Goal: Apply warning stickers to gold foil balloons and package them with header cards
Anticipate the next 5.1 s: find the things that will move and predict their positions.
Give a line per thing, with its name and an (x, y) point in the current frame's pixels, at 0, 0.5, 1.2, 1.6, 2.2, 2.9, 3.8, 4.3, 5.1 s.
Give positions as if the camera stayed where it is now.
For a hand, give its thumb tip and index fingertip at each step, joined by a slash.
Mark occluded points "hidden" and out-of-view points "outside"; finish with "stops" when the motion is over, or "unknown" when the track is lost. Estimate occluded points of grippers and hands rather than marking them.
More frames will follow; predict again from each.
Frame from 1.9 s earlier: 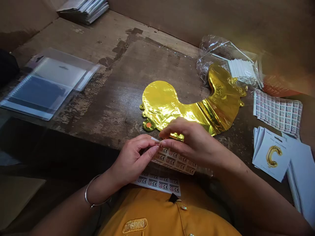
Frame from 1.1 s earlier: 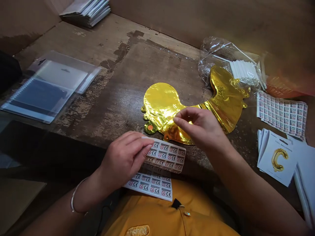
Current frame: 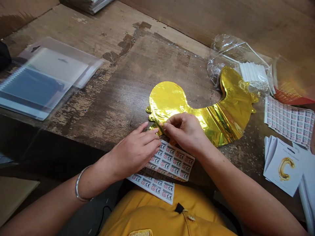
warning sticker sheet: (165, 168) (165, 167) (164, 171) (159, 172) (157, 174) (159, 174) (179, 178) (172, 180) (169, 181)
left hand: (157, 148)/(162, 145) (158, 148)/(162, 145) (156, 149)/(163, 147) (154, 149)/(161, 148) (171, 142)/(173, 145) (165, 140)/(169, 144) (172, 154)/(171, 135) (173, 155)/(171, 148) (166, 151)/(171, 155)
right hand: (164, 124)/(166, 131) (165, 125)/(166, 132) (173, 125)/(169, 118) (170, 129)/(167, 132) (174, 107)/(182, 120) (217, 108)/(212, 109) (191, 157)/(190, 161) (188, 158)/(181, 156) (175, 160)/(174, 153)

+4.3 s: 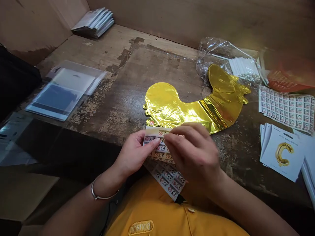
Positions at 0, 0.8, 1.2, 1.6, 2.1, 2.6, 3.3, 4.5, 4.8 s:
warning sticker sheet: (161, 157) (159, 159) (164, 158) (167, 159) (164, 163) (165, 165) (160, 158) (168, 158) (161, 157)
left hand: (162, 139)/(163, 136) (156, 135)/(162, 140) (154, 136)/(163, 139) (161, 143)/(167, 143) (162, 143)/(168, 142) (163, 145)/(167, 146) (162, 142)/(169, 145) (157, 146)/(156, 123) (152, 138)/(152, 139)
right hand: (171, 138)/(166, 137) (162, 141)/(162, 136) (170, 138)/(169, 135) (171, 133)/(170, 135) (165, 145)/(165, 144) (168, 142)/(168, 146) (165, 151)/(165, 148) (175, 114)/(175, 117) (163, 114)/(164, 119)

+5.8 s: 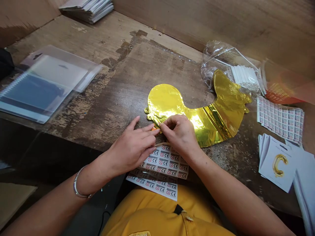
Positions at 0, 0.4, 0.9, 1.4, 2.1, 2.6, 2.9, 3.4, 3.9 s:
warning sticker sheet: (162, 169) (162, 170) (160, 173) (165, 173) (168, 172) (166, 174) (177, 176) (177, 179) (169, 181)
left hand: (153, 146)/(153, 148) (154, 146)/(153, 147) (148, 149)/(146, 152) (160, 145)/(156, 147) (168, 145)/(163, 149) (167, 145)/(161, 149) (173, 153)/(161, 155) (177, 173)/(181, 166) (176, 168)/(179, 162)
right hand: (161, 123)/(163, 129) (173, 124)/(169, 120) (168, 127)/(166, 133) (170, 110)/(176, 124) (186, 130)/(181, 130) (260, 99)/(258, 100) (212, 145)/(206, 130) (184, 163)/(186, 168) (180, 169)/(177, 164)

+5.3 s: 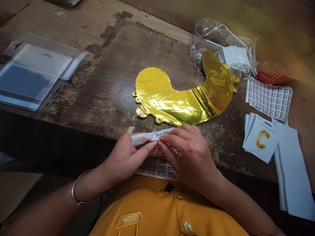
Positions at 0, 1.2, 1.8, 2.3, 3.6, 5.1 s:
warning sticker sheet: (155, 153) (153, 153) (165, 157) (162, 156) (148, 146) (161, 145)
left hand: (158, 143)/(164, 139) (155, 137)/(162, 136) (159, 141)/(162, 148) (157, 142)/(163, 144) (142, 126)/(142, 128) (155, 110)/(152, 101)
right hand: (161, 141)/(160, 142) (160, 145)/(156, 142) (161, 136)/(162, 139) (163, 138)/(163, 145) (150, 106)/(150, 112) (186, 134)/(184, 140)

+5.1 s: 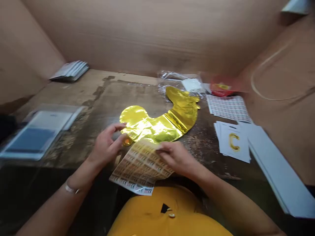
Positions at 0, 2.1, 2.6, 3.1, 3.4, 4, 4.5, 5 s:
warning sticker sheet: (141, 167) (227, 106) (230, 108) stops
stack of gold foil balloons: (162, 127) (162, 127) (162, 127) (169, 129) (167, 130) (167, 128) (157, 135) (158, 130)
gold foil letter balloon: (160, 127) hidden (183, 122) (169, 128) (168, 129) (167, 127) (157, 134) (157, 130)
right hand: (158, 153)/(158, 158) (244, 103)/(246, 104) (196, 131)/(199, 111) (192, 100)/(191, 101) (194, 100)/(198, 104) (188, 101)/(187, 100) (159, 95)/(157, 92) (150, 152)/(148, 139)

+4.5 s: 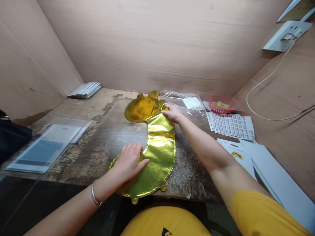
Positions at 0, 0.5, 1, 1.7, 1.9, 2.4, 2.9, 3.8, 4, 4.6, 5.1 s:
stack of gold foil balloons: (160, 151) (157, 147) (160, 146) (147, 115) stops
gold foil letter balloon: (160, 149) (160, 146) (156, 153) (154, 151) (152, 156) (159, 169) (157, 148) (154, 146) (159, 147) (152, 140) (155, 147)
left hand: (148, 158)/(143, 153) (146, 162)/(150, 154) (129, 160)/(128, 154) (135, 163)/(132, 163) (136, 154)/(139, 155) (151, 152)/(156, 148) (151, 172)/(154, 173) (146, 172)/(148, 170) unknown
right hand: (163, 112)/(161, 109) (153, 168)/(152, 154) (156, 174)/(153, 161) (158, 174)/(154, 159) (154, 204)/(159, 158) (172, 193)/(162, 189) (165, 139)/(164, 142) (150, 127)/(151, 129) (150, 128)/(151, 129) (152, 179)/(152, 152) (166, 193)/(162, 164)

